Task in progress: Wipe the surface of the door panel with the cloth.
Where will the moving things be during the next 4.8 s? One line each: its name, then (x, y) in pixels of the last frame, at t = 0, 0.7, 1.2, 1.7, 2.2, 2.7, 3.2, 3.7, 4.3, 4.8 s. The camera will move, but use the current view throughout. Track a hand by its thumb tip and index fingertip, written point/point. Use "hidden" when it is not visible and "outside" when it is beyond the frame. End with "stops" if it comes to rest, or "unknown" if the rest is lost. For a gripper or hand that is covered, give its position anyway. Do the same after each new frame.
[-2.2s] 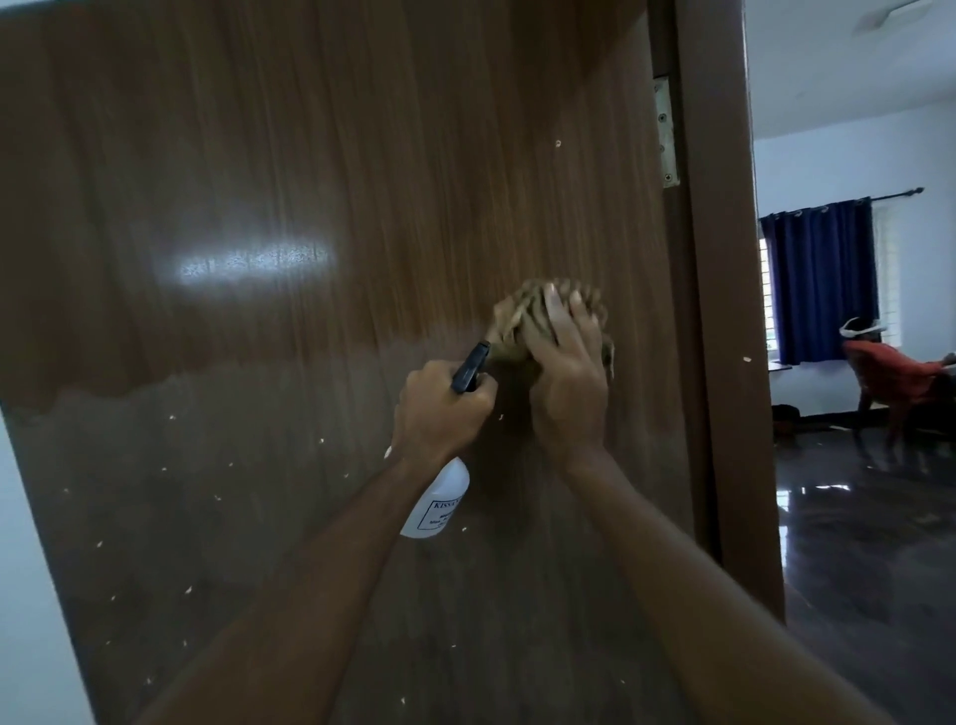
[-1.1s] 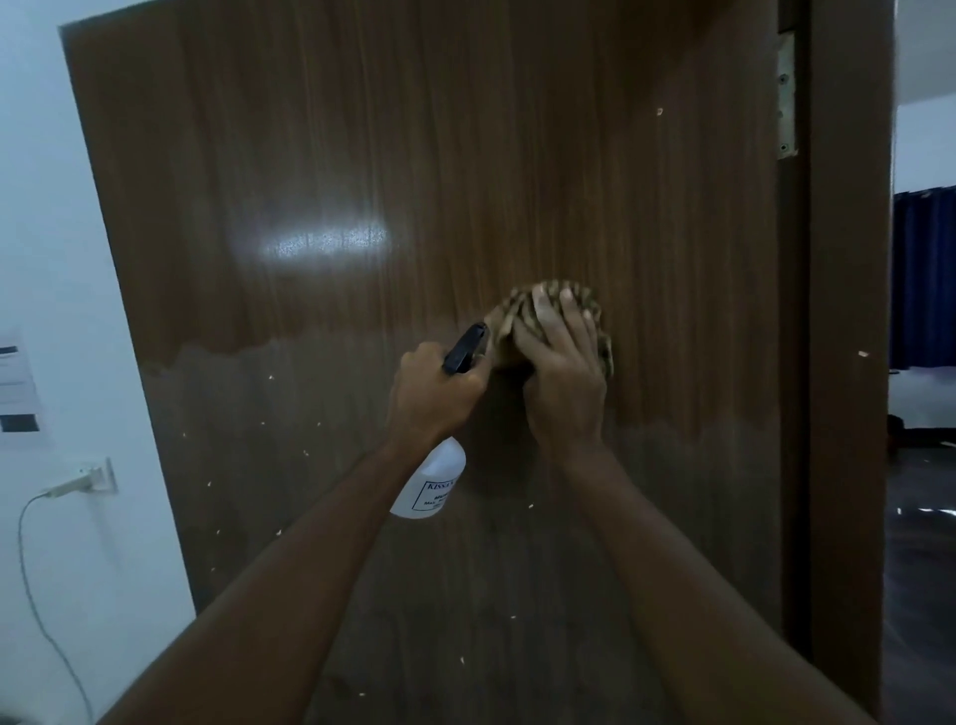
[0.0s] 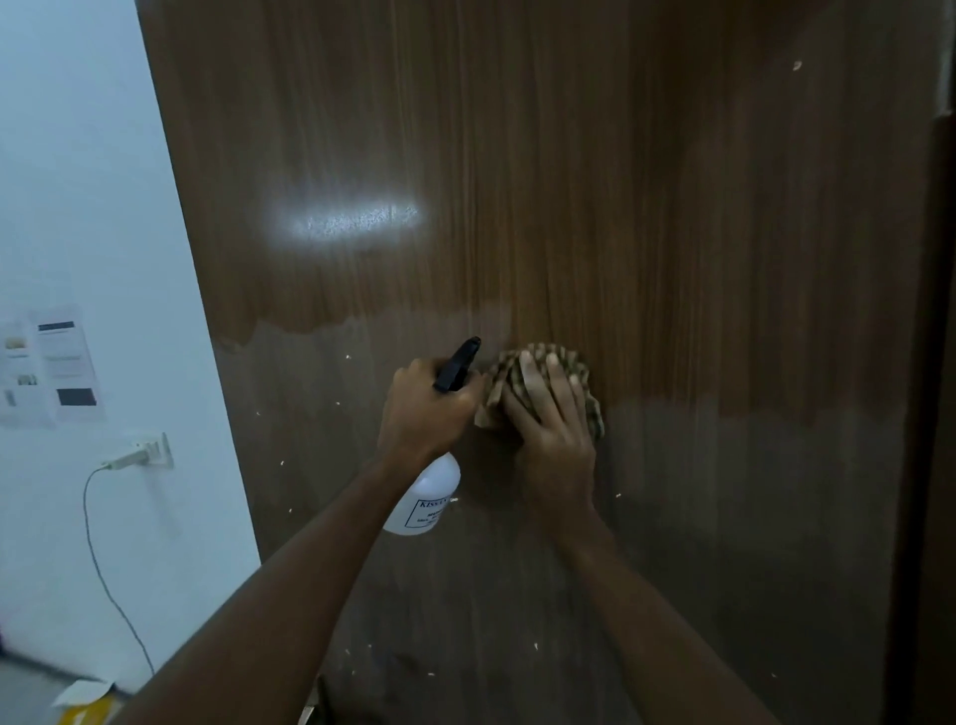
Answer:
white spray bottle with black nozzle: (436, 474) (386, 479) (345, 478) (297, 468) (270, 489) (237, 491) (199, 479) (163, 482) (141, 478) (146, 506)
tan checkered cloth: (541, 386) (488, 288) (449, 334) (409, 403) (383, 331) (351, 396) (313, 372) (273, 332) (232, 374) (235, 415)
left hand: (471, 378)/(450, 409) (420, 384)/(403, 411) (381, 386)/(363, 415) (333, 381)/(316, 408) (319, 401)/(301, 427) (281, 391)/(257, 421) (244, 382)/(227, 413) (200, 395)/(186, 422) (173, 389)/(164, 420) (184, 419)/(172, 451)
right hand: (538, 405)/(515, 379) (493, 315)/(470, 286) (453, 362)/(428, 332) (412, 426)/(391, 402) (393, 354)/(373, 325) (350, 423)/(326, 397) (309, 388)/(288, 366) (278, 355)/(258, 328) (214, 383)/(209, 361) (211, 428)/(218, 408)

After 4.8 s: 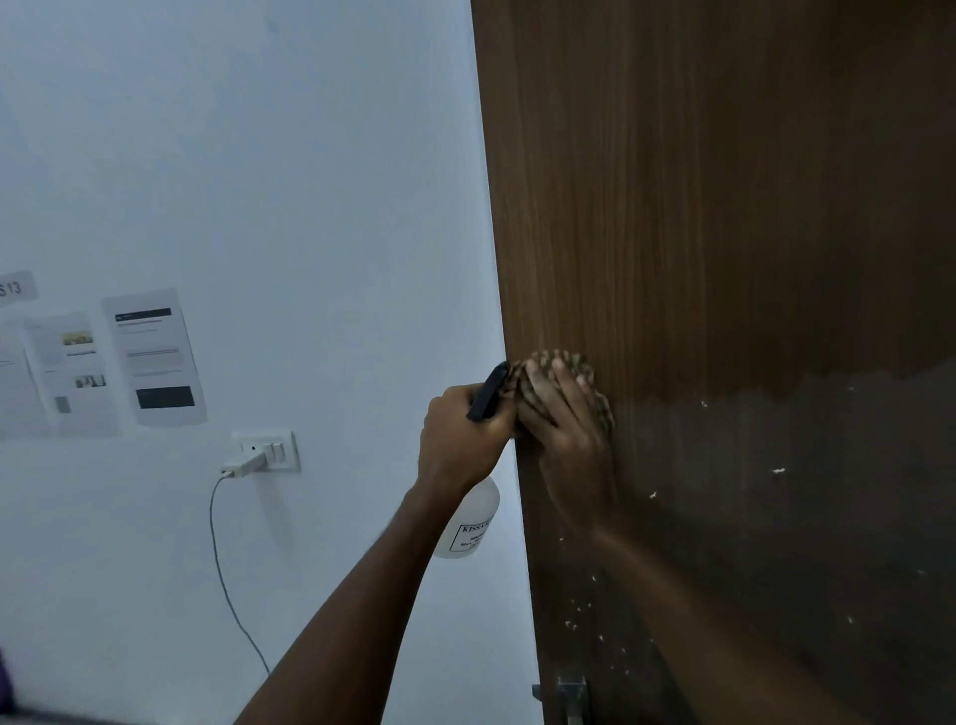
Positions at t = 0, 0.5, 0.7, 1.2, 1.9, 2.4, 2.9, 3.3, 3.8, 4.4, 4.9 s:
white spray bottle with black nozzle: (480, 498) (485, 559) (496, 546) (488, 534) (556, 534) (604, 537) (645, 537) (684, 536) (753, 520) (799, 507) (818, 505)
tan checkered cloth: (559, 389) (570, 332) (562, 424) (572, 485) (637, 391) (679, 392) (716, 440) (751, 416) (796, 457) (852, 391) (910, 360)
left hand: (505, 395)/(494, 433) (528, 478)/(523, 500) (520, 450)/(508, 485) (506, 439)/(495, 472) (583, 436)/(581, 464) (628, 436)/(619, 466) (667, 438)/(652, 469) (701, 437)/(683, 468) (769, 417)/(743, 450) (816, 404)/(781, 438) (841, 403)/(819, 434)
right hand: (540, 404)/(519, 383) (563, 367)/(551, 338) (565, 458)/(538, 428) (575, 499)/(552, 486) (647, 408)/(624, 396) (687, 405)/(662, 399) (707, 449)/(696, 448) (753, 426)/(732, 424) (786, 470)/(784, 463) (853, 407)/(840, 385) (932, 368)/(909, 339)

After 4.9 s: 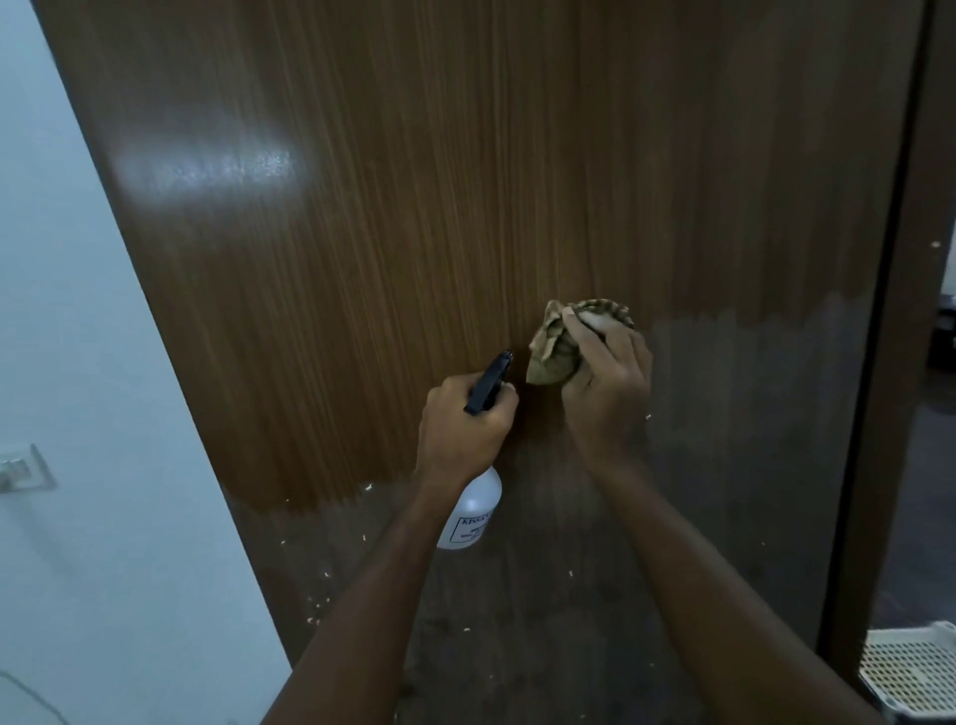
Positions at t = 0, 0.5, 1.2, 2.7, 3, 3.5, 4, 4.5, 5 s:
white spray bottle with black nozzle: (480, 489) (528, 478) (601, 468) (735, 426) (775, 419) (806, 422) (805, 501) (742, 513) (794, 522)
tan checkered cloth: (575, 336) (609, 347) (691, 348) (792, 376) (848, 317) (846, 374) (847, 377) (835, 356) (830, 379)
left hand: (505, 385)/(495, 416) (553, 375)/(539, 408) (621, 366)/(609, 397) (765, 331)/(753, 360) (804, 327)/(796, 356) (828, 328)/(825, 357) (812, 410)/(816, 435) (812, 447)/(808, 472) (788, 430)/(790, 457)
right hand: (589, 344)/(576, 315) (611, 356)/(600, 334) (690, 351)/(672, 334) (774, 384)/(776, 374) (834, 322)/(827, 316) (836, 382)/(831, 364) (852, 379)/(839, 364) (865, 365)/(851, 334) (855, 391)/(835, 367)

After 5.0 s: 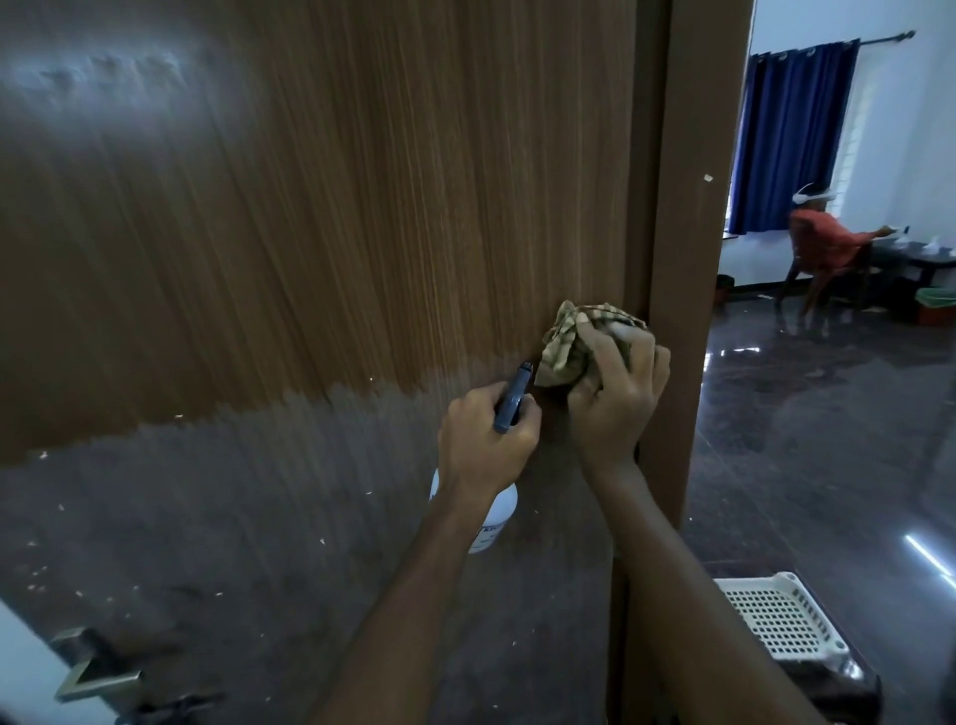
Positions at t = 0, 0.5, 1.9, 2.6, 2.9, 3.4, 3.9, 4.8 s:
white spray bottle with black nozzle: (499, 502) (468, 503) (368, 542) (295, 554) (269, 554) (221, 569) (141, 598) (24, 626)
tan checkered cloth: (583, 341) (539, 371) (444, 446) (376, 374) (364, 422) (302, 406) (244, 397) (151, 418)
left hand: (524, 399)/(509, 431) (488, 398)/(471, 432) (382, 432)/(366, 472) (317, 441)/(290, 485) (294, 442)/(267, 486) (250, 455)/(222, 496) (184, 479)/(144, 525) (81, 500)/(47, 548)
right hand: (606, 356)/(589, 327) (546, 384)/(529, 356) (434, 448)/(424, 428) (399, 380)/(371, 352) (371, 425)/(352, 402) (321, 408)/(299, 386) (284, 407)/(239, 375) (181, 420)/(160, 392)

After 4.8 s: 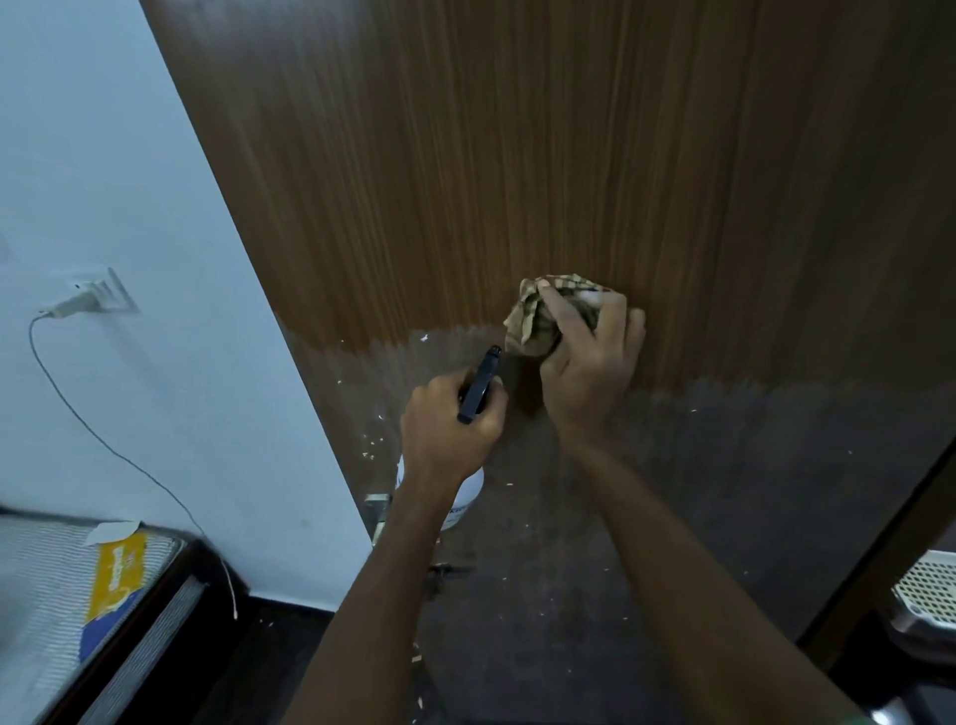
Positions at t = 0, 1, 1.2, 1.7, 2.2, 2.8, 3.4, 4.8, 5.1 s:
white spray bottle with black nozzle: (468, 484) (400, 489) (361, 494) (319, 505) (288, 508) (238, 477) (229, 489) (268, 557) (280, 575)
tan checkered cloth: (551, 311) (467, 379) (438, 346) (402, 298) (354, 319) (288, 330) (318, 407) (360, 420) (357, 419)
left hand: (493, 381)/(472, 420) (418, 390)/(397, 431) (383, 394)/(364, 434) (351, 411)/(333, 444) (317, 417)/(296, 454) (269, 381)/(242, 420) (261, 398)/(248, 432) (311, 476)/(309, 496) (329, 500)/(308, 525)
right hand: (588, 315)/(560, 287) (466, 382)/(444, 356) (468, 350)/(439, 321) (437, 304)/(401, 271) (394, 327)/(361, 290) (299, 328)/(282, 303) (317, 402)/(310, 383) (382, 433)/(383, 406) (379, 430)/(365, 410)

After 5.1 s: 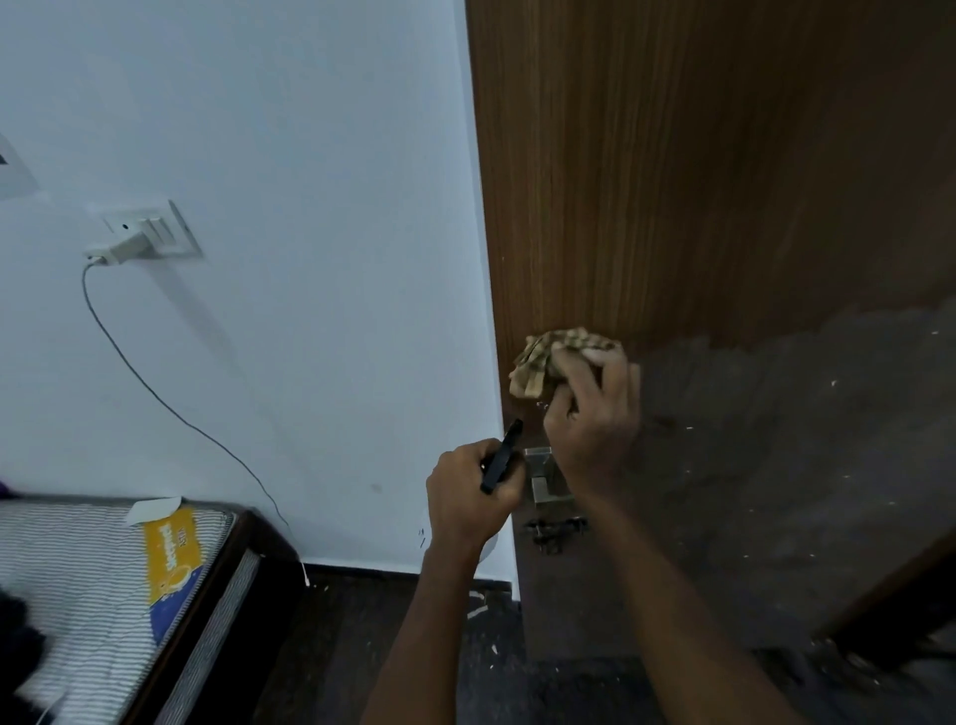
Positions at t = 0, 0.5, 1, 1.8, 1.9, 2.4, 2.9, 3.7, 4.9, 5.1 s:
white spray bottle with black nozzle: (484, 541) (494, 512) (531, 500) (609, 483) (621, 479) (691, 476) (749, 464) (769, 445) (935, 441) (941, 435)
tan checkered cloth: (557, 360) (544, 412) (583, 428) (665, 365) (659, 418) (711, 406) (773, 361) (804, 390) (954, 342) outside
left hand: (515, 456)/(507, 484) (508, 416)/(505, 448) (551, 402)/(547, 431) (627, 381)/(620, 406) (638, 379)/(637, 402) (700, 373)/(690, 410) (759, 361)/(743, 396) (790, 347)/(765, 383) (937, 344)/(936, 378) (948, 338)/(941, 374)
right hand: (588, 371)/(567, 349) (530, 413)/(529, 408) (581, 431)/(574, 417) (685, 371)/(669, 360) (655, 423)/(662, 412) (710, 413)/(711, 403) (788, 370)/(780, 358) (805, 409)/(813, 387) (950, 346)/(941, 339) outside

